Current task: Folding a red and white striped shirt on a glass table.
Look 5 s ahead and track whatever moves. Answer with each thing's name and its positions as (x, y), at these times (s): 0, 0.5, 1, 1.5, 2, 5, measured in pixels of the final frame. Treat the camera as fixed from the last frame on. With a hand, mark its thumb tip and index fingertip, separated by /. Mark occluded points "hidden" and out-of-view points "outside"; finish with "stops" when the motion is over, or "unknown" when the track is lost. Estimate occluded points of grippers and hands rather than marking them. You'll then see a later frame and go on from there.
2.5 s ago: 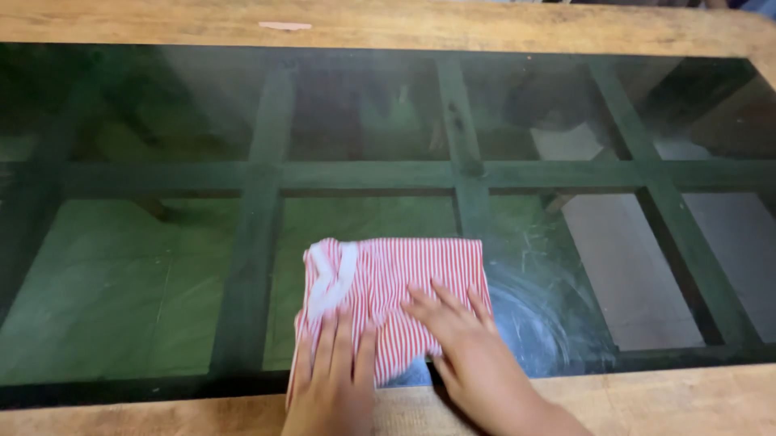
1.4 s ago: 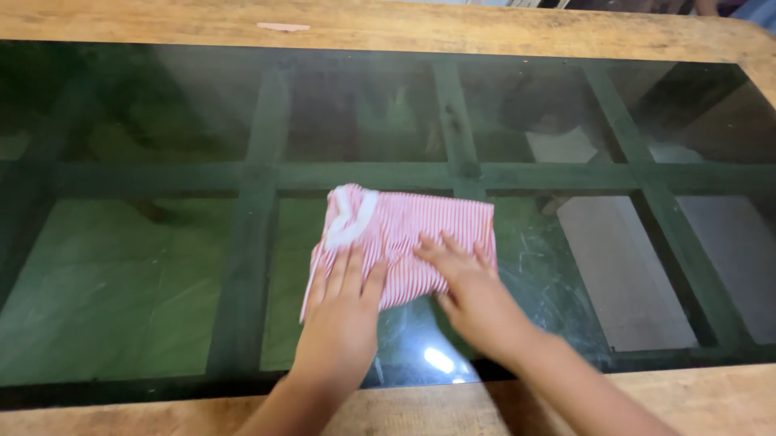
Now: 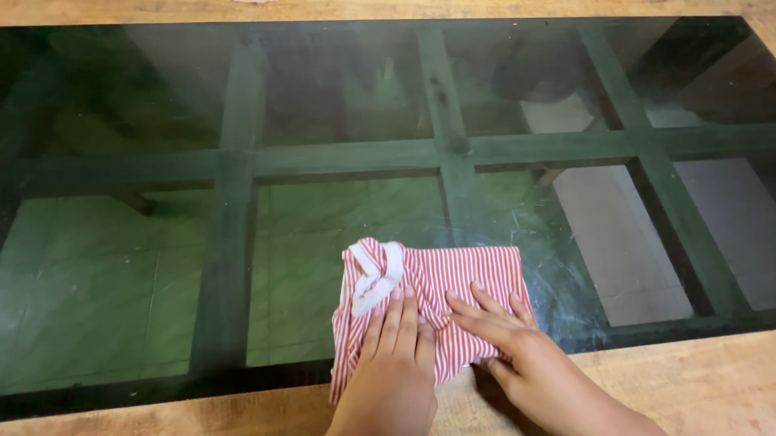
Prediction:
red and white striped shirt: (430, 310) (427, 275) (425, 242) (430, 298) (438, 349) (259, 65)
left hand: (420, 368)/(419, 322) (415, 335)/(417, 283) (410, 293)/(412, 251) (414, 354)/(413, 306) (433, 396)/(422, 358) (431, 208)/(421, 168)
right hand: (489, 365)/(445, 311) (478, 323)/(444, 277) (467, 286)/(441, 244) (480, 360)/(455, 310) (498, 422)/(459, 345) (296, 54)/(302, 68)

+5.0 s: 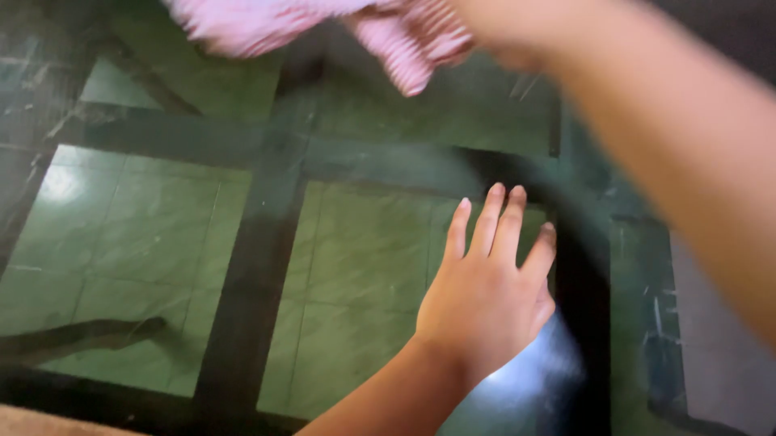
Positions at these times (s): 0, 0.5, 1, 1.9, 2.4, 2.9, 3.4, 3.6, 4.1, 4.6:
red and white striped shirt: (327, 18) (652, 17) (617, 109) (495, 424) outside outside (471, 213) outside outside (489, 351)
left hand: (542, 292)/(543, 227) (546, 288)/(549, 227) (498, 334)/(507, 271) outside outside outside outside outside/(286, 410) outside outside/(483, 339)
right hand: (387, 7)/(392, 29) (726, 77)/(723, 44) outside outside outside outside (548, 333)/(540, 290) (769, 290)/outside outside outside/(536, 380)

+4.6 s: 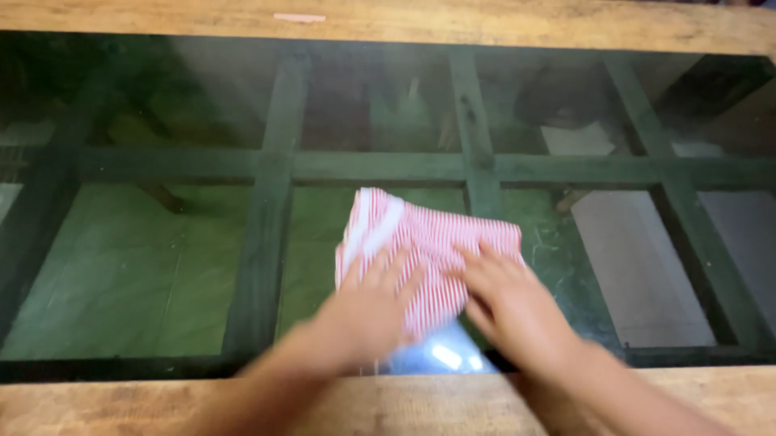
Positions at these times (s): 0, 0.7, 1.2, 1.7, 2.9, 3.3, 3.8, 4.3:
red and white striped shirt: (422, 264) (428, 345) (428, 208) (429, 351) (435, 293) (442, 250) (438, 279) (435, 305)
left hand: (411, 337)/(419, 263) (407, 377)/(413, 349) (417, 268)/(418, 210) (403, 387)/(406, 351) (408, 357)/(425, 298) (411, 301)/(420, 256) (402, 328)/(417, 282) (400, 359)/(413, 312)
right hand: (470, 303)/(449, 267) (466, 408)/(451, 372) (449, 259)/(437, 212) (463, 429)/(439, 359) (481, 357)/(441, 300) (477, 312)/(448, 253) (471, 348)/(441, 289) (487, 376)/(443, 308)

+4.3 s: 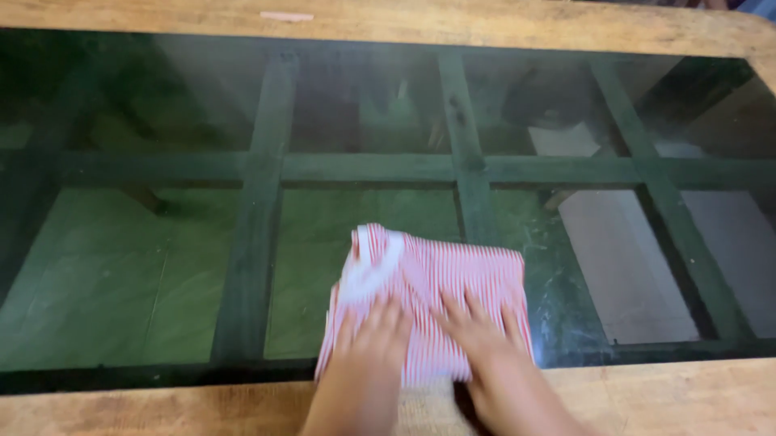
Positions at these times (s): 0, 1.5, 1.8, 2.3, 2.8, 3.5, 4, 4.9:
red and white striped shirt: (427, 305) (421, 270) (421, 220) (418, 347) (421, 235) (415, 237) (422, 308) (411, 219)
left hand: (392, 360)/(405, 312) (390, 331)/(402, 278) (389, 276)/(400, 230) (388, 389)/(398, 355) (395, 289)/(400, 243) (388, 288)/(407, 244) (385, 368)/(403, 317) (379, 271)/(397, 229)
right hand: (479, 375)/(435, 308) (467, 325)/(435, 271) (459, 272)/(440, 222) (463, 409)/(431, 355) (461, 290)/(434, 242) (469, 289)/(434, 238) (473, 374)/(448, 315) (463, 269)/(429, 227)

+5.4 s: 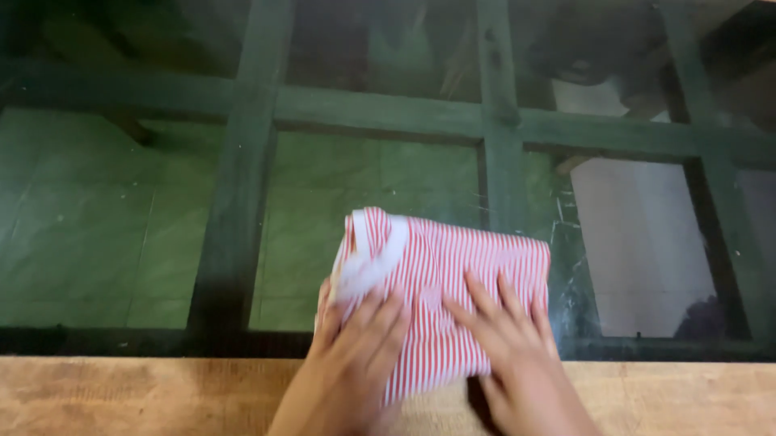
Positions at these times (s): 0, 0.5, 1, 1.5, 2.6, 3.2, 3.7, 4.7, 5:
red and white striped shirt: (434, 303) (435, 163) (445, 343) (435, 185) (427, 220) (424, 200) (428, 342) (431, 279) (428, 297)
left hand: (401, 383)/(407, 310) (421, 229)/(414, 166) (408, 366)/(419, 309) (392, 207)/(390, 173) (394, 263)/(395, 216) (393, 246)/(401, 194) (406, 377)/(423, 334) (392, 338)/(402, 284) (398, 345)/(411, 293)
right hand: (484, 374)/(449, 296) (468, 229)/(449, 171) (460, 418)/(448, 343) (480, 243)/(454, 180) (486, 277)/(447, 215) (479, 248)/(466, 171) (477, 396)/(455, 333) (496, 343)/(458, 276) (475, 359)/(440, 281)

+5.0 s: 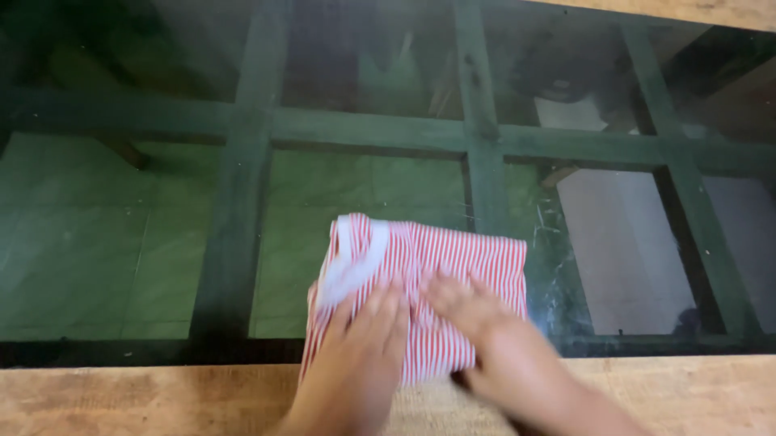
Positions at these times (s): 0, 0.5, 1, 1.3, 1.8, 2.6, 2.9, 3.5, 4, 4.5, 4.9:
red and white striped shirt: (416, 300) (424, 199) (419, 288) (429, 170) (427, 301) (430, 180) (430, 343) (433, 200) (427, 318) (426, 224) (426, 240)
left hand: (389, 347)/(399, 297) (388, 244)/(399, 198) (388, 341)/(397, 295) (391, 215)/(408, 171) (392, 352)/(400, 295) (383, 234)/(411, 180) (393, 383)/(409, 334) (392, 254)/(422, 203) (390, 366)/(410, 315) (394, 276)/(417, 229) (384, 295)/(410, 245)
right hand: (462, 358)/(426, 283) (484, 230)/(514, 157) (464, 349)/(422, 273) (468, 215)/(435, 161) (488, 353)/(464, 280) (481, 229)/(443, 174) (476, 395)/(447, 329) (477, 253)/(439, 194) (492, 383)/(445, 303) (479, 275)/(441, 218) (490, 296)/(447, 232)

